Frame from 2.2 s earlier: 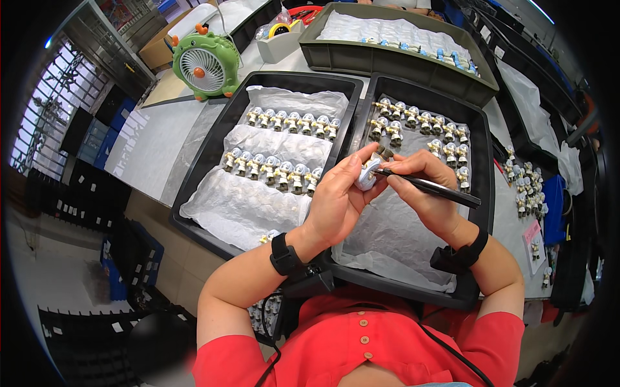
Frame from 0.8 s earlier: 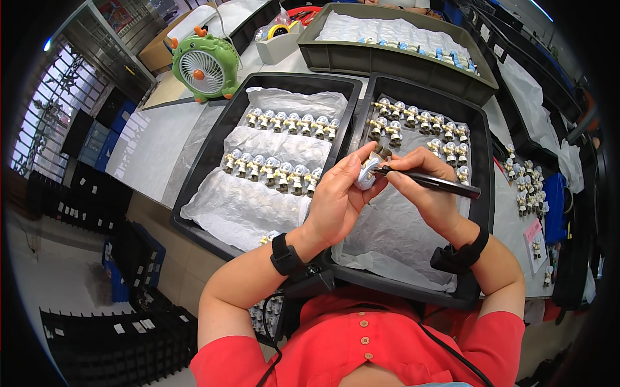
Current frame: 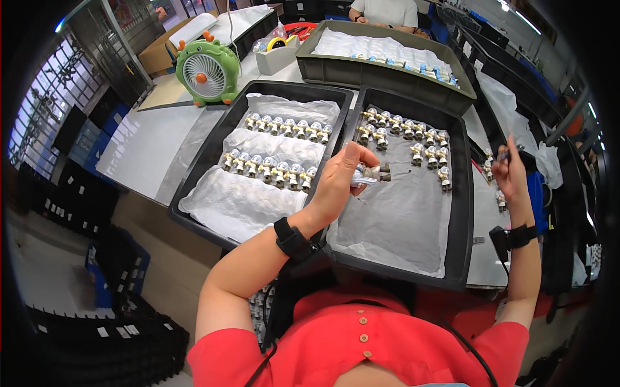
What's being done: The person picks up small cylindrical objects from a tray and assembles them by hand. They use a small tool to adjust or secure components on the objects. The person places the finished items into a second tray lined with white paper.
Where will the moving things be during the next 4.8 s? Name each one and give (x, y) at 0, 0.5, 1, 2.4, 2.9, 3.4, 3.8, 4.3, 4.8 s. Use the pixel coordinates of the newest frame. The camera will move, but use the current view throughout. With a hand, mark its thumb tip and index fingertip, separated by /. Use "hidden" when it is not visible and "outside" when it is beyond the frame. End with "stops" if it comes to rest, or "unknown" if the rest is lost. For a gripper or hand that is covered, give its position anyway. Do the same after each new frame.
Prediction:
black pen-shaped tool: (504, 157) (477, 189) stops
small white-haired figurine: (370, 175) (379, 192) (360, 176) (361, 155) (364, 154) (362, 153) (310, 137) (254, 221) (250, 230)
left hand: (350, 143)/(374, 163) (365, 160)/(390, 166) (346, 140)/(367, 145) (345, 139)/(350, 132) (369, 165)/(361, 129) (365, 162)/(357, 133) (320, 137)/(308, 123) (256, 227)/(256, 209) (256, 228)/(251, 215)
right hand: (510, 138)/(502, 152) (486, 177)/(492, 187) (366, 172)/(362, 158) (374, 156)/(359, 156) (363, 173)/(367, 151) (361, 179)/(367, 159) (367, 171)/(366, 152) (370, 165)/(368, 160) (375, 159)/(372, 156)

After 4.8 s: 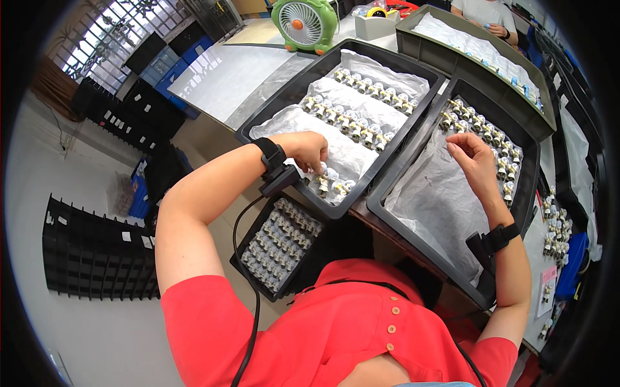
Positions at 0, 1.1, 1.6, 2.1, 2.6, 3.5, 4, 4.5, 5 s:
small white-haired figurine: hidden (471, 127) (447, 126) (448, 129) (450, 128) (449, 132) (448, 134) (449, 133) (445, 123)
left hand: (317, 175)/(317, 161) (446, 151)/(447, 128) (449, 148)/(444, 109) (438, 130)/(441, 110) (436, 125)/(438, 110) (450, 146)/(451, 126) (436, 121)/(452, 131) (437, 121)/(451, 131) (429, 114)/(438, 107)
right hand: (452, 145)/(450, 142) (470, 147)/(477, 104) (444, 153)/(460, 100) (436, 159)/(468, 99) (436, 158)/(469, 99) (432, 156)/(459, 102) (432, 168)/(442, 117) (434, 166)/(440, 114) (437, 153)/(456, 135)

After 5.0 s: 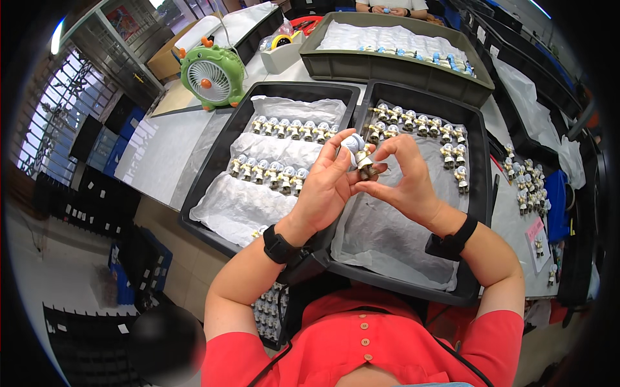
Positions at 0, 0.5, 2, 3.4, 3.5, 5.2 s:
small white-haired figurine: (359, 156) (354, 150) (307, 166) (246, 231) stops
small white-haired figurine: (391, 132) (391, 132) hidden (395, 132) (399, 132) (367, 152)
left hand: (343, 147)/(354, 132) (345, 149)/(347, 129) (316, 172)/(307, 156) (379, 174)/(384, 163) (377, 168)/(380, 158) (367, 170)/(353, 153)
right hand: (366, 182)/(380, 157) (374, 171)/(381, 151) (376, 162)/(370, 144) (397, 148)/(396, 120) (399, 148)/(399, 119) (378, 153)/(370, 134)

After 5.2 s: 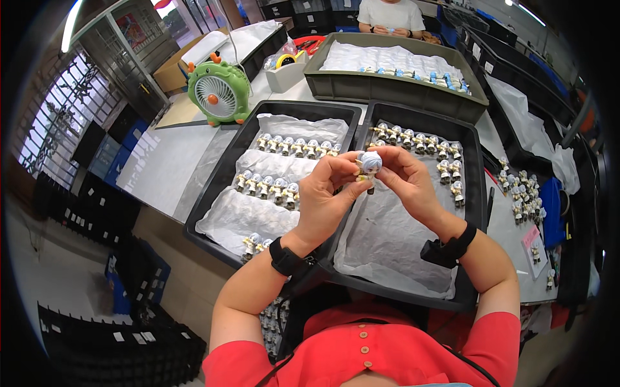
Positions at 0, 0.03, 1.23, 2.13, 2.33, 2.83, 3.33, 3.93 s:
small white-haired figurine: (368, 169) (368, 170) (361, 167) (362, 182) (362, 181) (352, 169) (351, 164) (357, 167)
left hand: (368, 186)/(356, 170) (369, 186)/(356, 171) (344, 161)/(346, 157) (348, 160)/(374, 162) (352, 163)/(374, 161) (328, 153)/(359, 152) (337, 155)/(347, 141) (353, 164)/(349, 138)
right hand: (379, 170)/(371, 152) (379, 170)/(370, 153) (371, 190)/(366, 145) (370, 183)/(369, 161) (372, 181)/(369, 161) (362, 198)/(376, 176) (368, 186)/(376, 169) (361, 191)/(363, 173)

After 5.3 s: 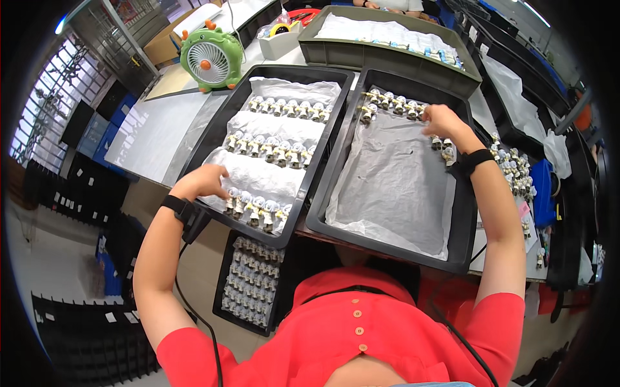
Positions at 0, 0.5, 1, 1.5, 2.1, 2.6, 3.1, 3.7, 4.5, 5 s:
small white-haired figurine: (435, 135) (413, 120) (373, 123) (368, 126) (366, 126) (364, 120) (369, 122) (370, 123) (362, 131) (363, 133)
left hand: (226, 199)/(225, 177) (380, 150)/(385, 124) (370, 131)/(368, 106) (369, 134)/(364, 111) (367, 133)/(362, 109) (350, 117)/(358, 103) (351, 115)/(367, 102) (353, 116)/(367, 104) (353, 116)/(362, 112) (361, 123)/(364, 117)
right hand: (424, 132)/(428, 121) (408, 126)/(406, 105) (371, 135)/(375, 107) (369, 138)/(371, 110) (366, 141)/(370, 102) (363, 152)/(368, 99) (362, 151)/(369, 99) (362, 149)/(371, 104) (357, 157)/(362, 111) (355, 156)/(364, 116)

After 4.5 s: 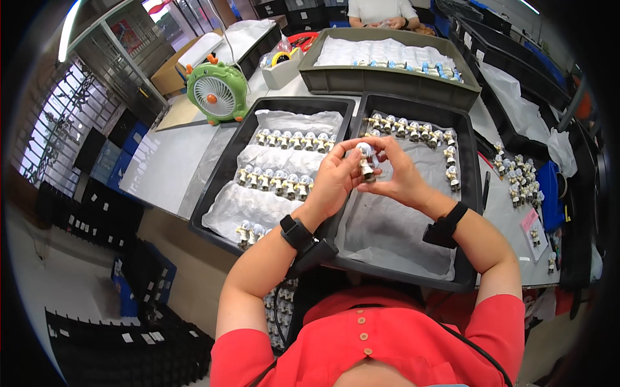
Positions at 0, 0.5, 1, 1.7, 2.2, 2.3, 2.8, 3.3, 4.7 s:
small white-haired figurine: (365, 162) (367, 163) (356, 166) (353, 165) (357, 161) (359, 161) (358, 166) (362, 160) (363, 158)
left hand: (356, 148)/(365, 142) (364, 153)/(367, 146) (346, 152)/(357, 148) (349, 162)/(355, 157) (356, 161)/(354, 149) (363, 163)/(357, 143) (367, 171)/(366, 145) (358, 164)/(369, 139) (367, 170)/(367, 142)
right hand: (362, 187)/(365, 142) (361, 186)/(367, 146) (353, 191)/(354, 152) (348, 189)/(351, 150) (355, 182)/(360, 145) (357, 181)/(360, 145) (362, 190)/(361, 147) (364, 184)/(364, 139) (371, 171)/(369, 136)

